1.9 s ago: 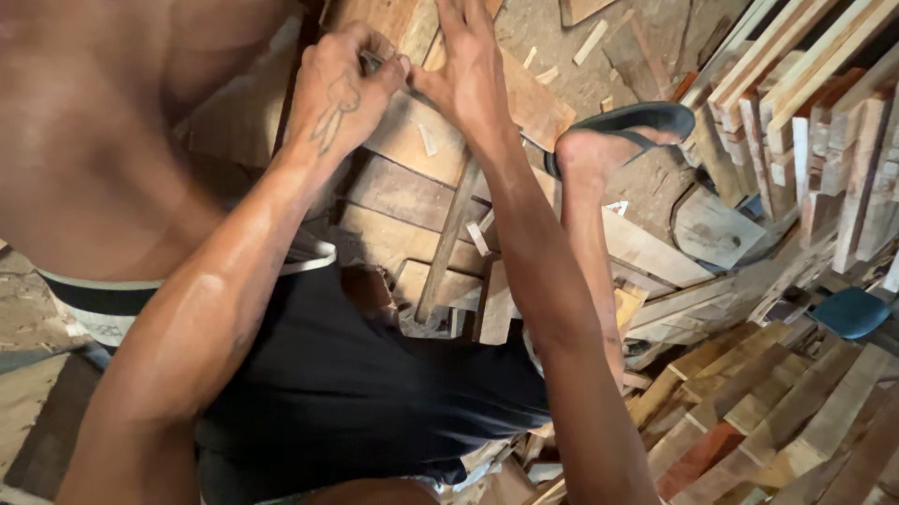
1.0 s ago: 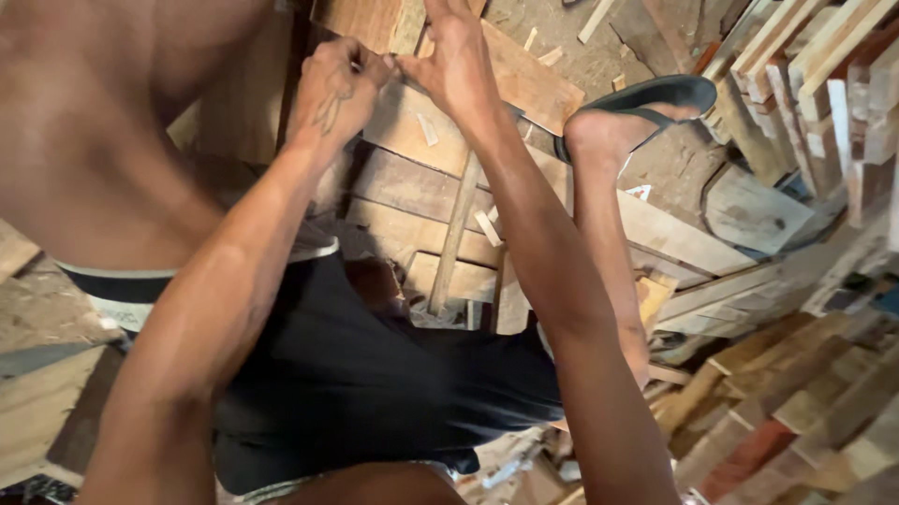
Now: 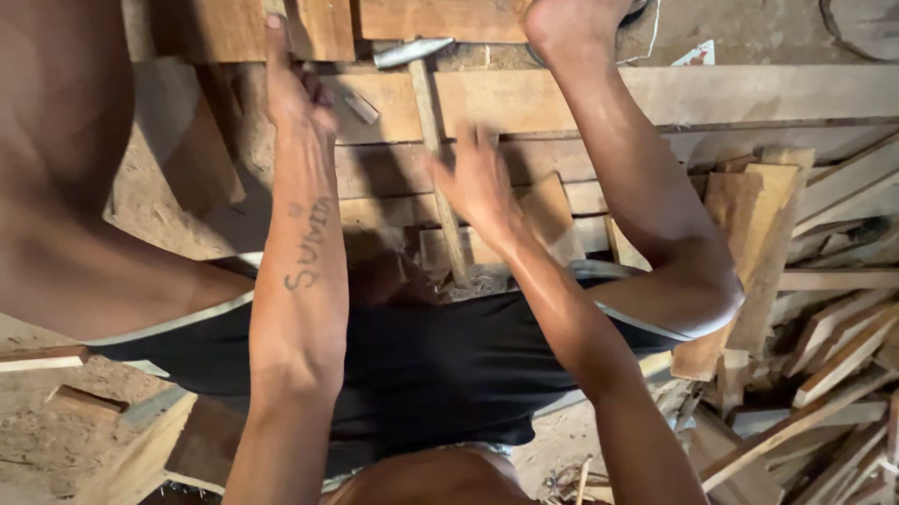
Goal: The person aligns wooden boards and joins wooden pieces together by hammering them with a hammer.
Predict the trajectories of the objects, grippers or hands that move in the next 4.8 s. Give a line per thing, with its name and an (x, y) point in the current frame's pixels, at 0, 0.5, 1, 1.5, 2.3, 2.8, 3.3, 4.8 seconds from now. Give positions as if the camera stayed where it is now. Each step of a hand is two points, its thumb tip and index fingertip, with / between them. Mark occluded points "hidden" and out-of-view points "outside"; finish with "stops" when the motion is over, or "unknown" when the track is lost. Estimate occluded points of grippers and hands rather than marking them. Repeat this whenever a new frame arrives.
wooden-handled hammer: (431, 140) (443, 152) (394, 80) (385, 46) (381, 73) (419, 35) outside outside
small pale wooden block: (275, 7) (277, 1) (284, 1) (292, 1) (298, 13) (295, 25) (278, 22) hidden
left hand: (271, 23)/(298, 34) (274, 24)/(300, 27) (281, 12)/(296, 52) (300, 28)/(303, 61) (311, 39)/(287, 50) (314, 37)/(282, 32) (292, 30)/(264, 37) outside
right hand: (427, 161)/(460, 127) (445, 191)/(456, 171) (413, 135)/(428, 122) (412, 112)/(432, 107) (421, 142)/(434, 123) (426, 114)/(450, 91) (424, 80)/(451, 59) (434, 105)/(443, 100)

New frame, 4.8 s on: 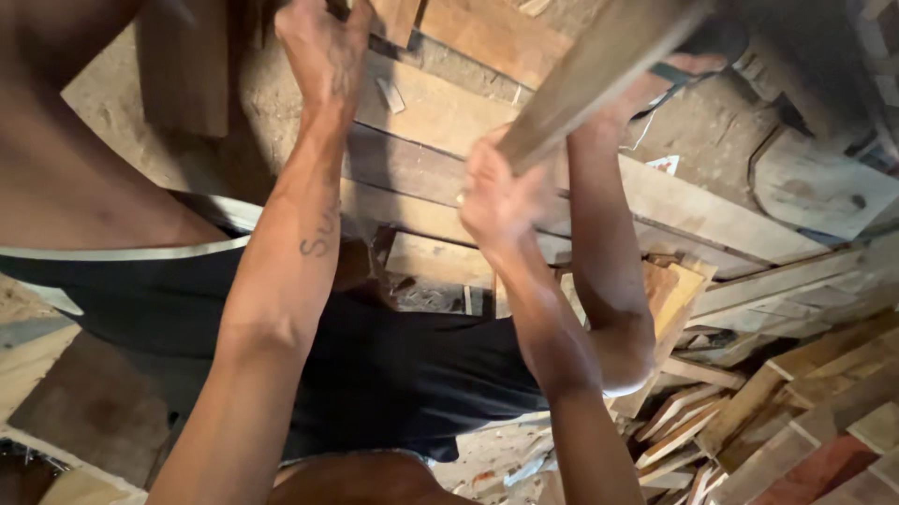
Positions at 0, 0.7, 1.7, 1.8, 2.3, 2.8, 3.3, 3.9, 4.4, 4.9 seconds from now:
wooden-handled hammer: (597, 77) (501, 99) (461, 129) (461, 127) (436, 108) (689, 140) (544, 58) (680, 25) (728, 15) (612, 91)
small pale wooden block: hidden (352, 20) (350, 32) (349, 30) (349, 41) (344, 33) (339, 24) (352, 16) stops
left hand: outside (361, 34)/(338, 40) (358, 37)/(337, 41) (358, 33)/(338, 40) (359, 40)/(343, 47) (366, 35)/(346, 42) (354, 41)/(331, 21) (291, 44)/(285, 63) (285, 47)/(284, 56) (278, 51)/(283, 59)
right hand: (488, 141)/(489, 139) (480, 189)/(486, 192) (464, 194)/(473, 199) (464, 192)/(476, 199) (448, 167)/(459, 160) (479, 150)/(500, 146) (487, 129)/(507, 124) (500, 128)/(511, 125) (503, 120)/(518, 111) (534, 147)/(537, 140)

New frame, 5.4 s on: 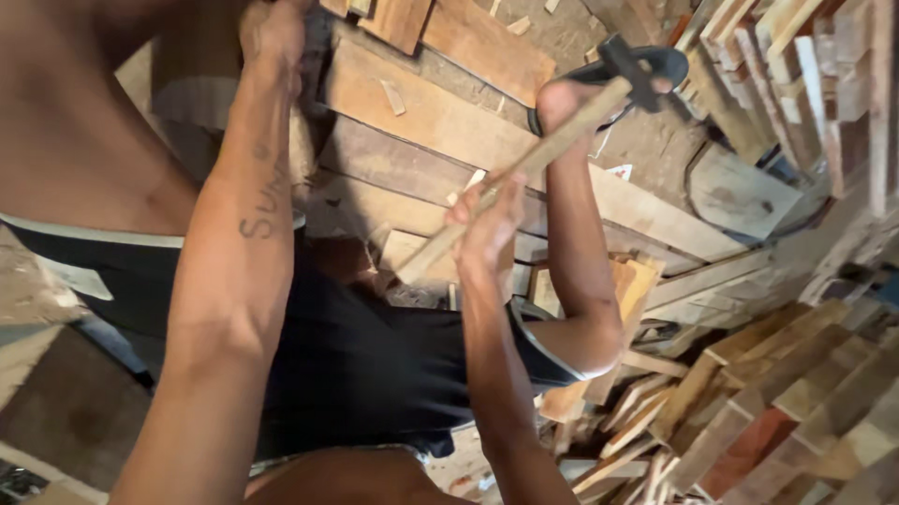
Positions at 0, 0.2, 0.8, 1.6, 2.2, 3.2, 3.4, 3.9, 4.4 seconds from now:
wooden-handled hammer: (541, 157) (399, 133) (431, 99) (442, 108) (449, 113) (448, 163) (445, 162) (452, 133) (452, 133)
small pale wooden block: (361, 6) (361, 6) (361, 6) (361, 6) (361, 6) (351, 10) (349, 11) (415, 73) (435, 63)
left hand: outside/(294, 6) outside/(303, 12) outside/(316, 3) (333, 18)/(322, 34) outside/(296, 6) unknown
right hand: (518, 177)/(489, 178) (398, 156)/(377, 179) (445, 157)/(460, 161) (408, 168)/(421, 168) (427, 178)/(448, 185) (442, 200)/(446, 209) (440, 199)/(445, 207) (439, 131)/(441, 104) (431, 105)/(426, 87)

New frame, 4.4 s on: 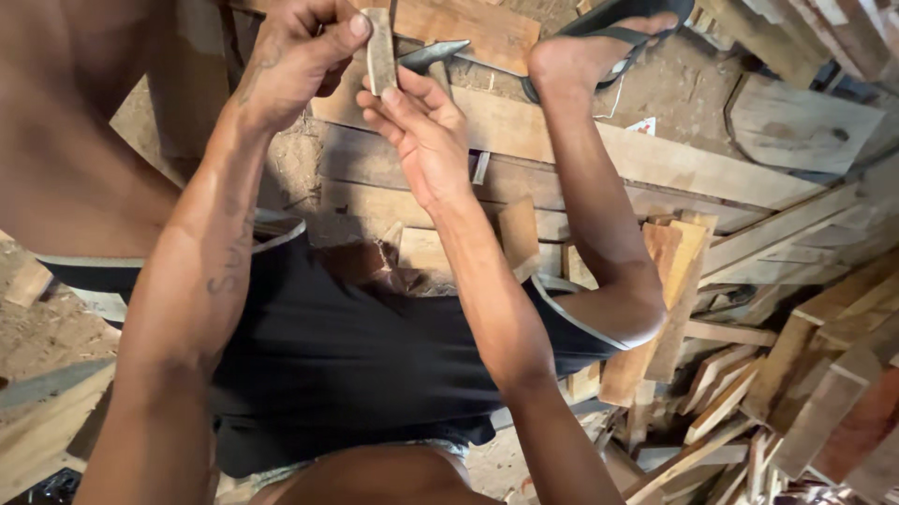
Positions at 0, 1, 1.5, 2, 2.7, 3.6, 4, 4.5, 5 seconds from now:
wooden-handled hammer: (441, 84) (441, 84) (441, 84) (441, 84) (441, 84) (424, 166) (528, 104) (528, 141) (504, 111)
small pale wooden block: (379, 50) (385, 49) (369, 96) (415, 121) (461, 148) (463, 174) (464, 189) stops
left hand: (364, 17)/(361, 43) (370, 88)/(359, 41) outside outside outside outside (171, 67)/(135, 25) outside outside
right hand: (396, 93)/(390, 74) (441, 59)/(434, 32) (392, 83)/(390, 85) (366, 137)/(369, 122) (465, 154)/(476, 148) (431, 192)/(439, 188) (499, 174)/(521, 140) (492, 204)/(509, 187) (490, 176)/(517, 157)

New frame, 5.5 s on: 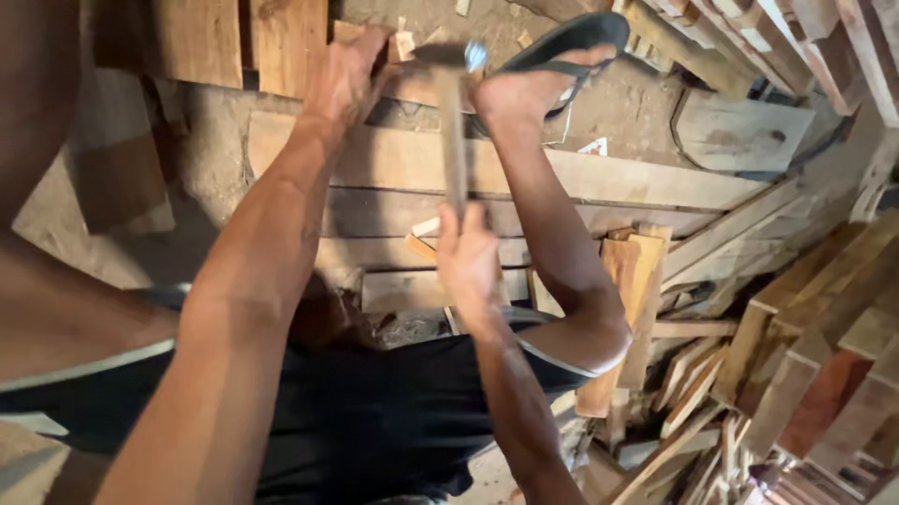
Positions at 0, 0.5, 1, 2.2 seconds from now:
small brown wooden block: (400, 48) (398, 12) hidden outside
left hand: (391, 52)/(379, 26) (387, 42)/(380, 5) (381, 30)/(371, 26) (315, 83)/(283, 81)
right hand: (424, 212)/(438, 189) (430, 221)/(435, 199) (431, 219)/(450, 214) (313, 119)/(317, 14)

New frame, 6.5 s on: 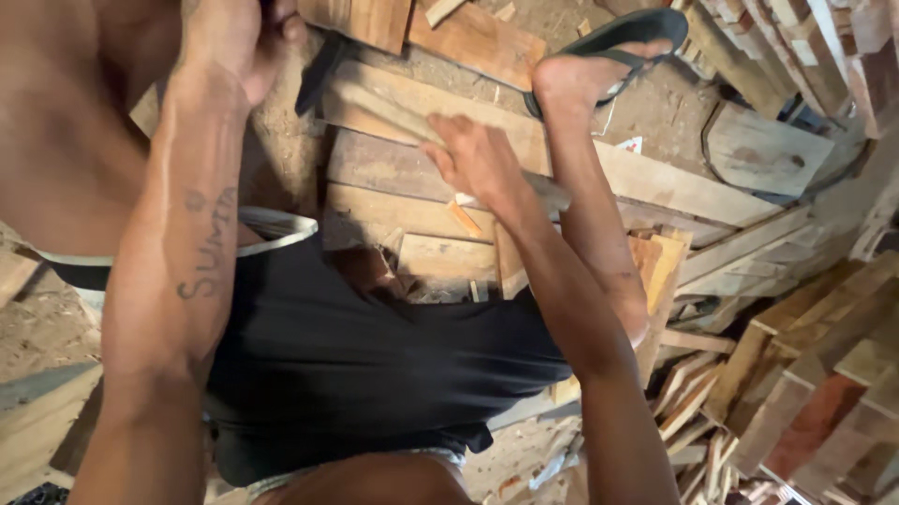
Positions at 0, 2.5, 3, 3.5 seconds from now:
wooden-handled hammer: (414, 129) (523, 32) (624, 45) (575, 47)
right hand: (426, 150)/(432, 121) (484, 113)/(499, 105) (461, 79)/(486, 76) (466, 91)/(482, 82)

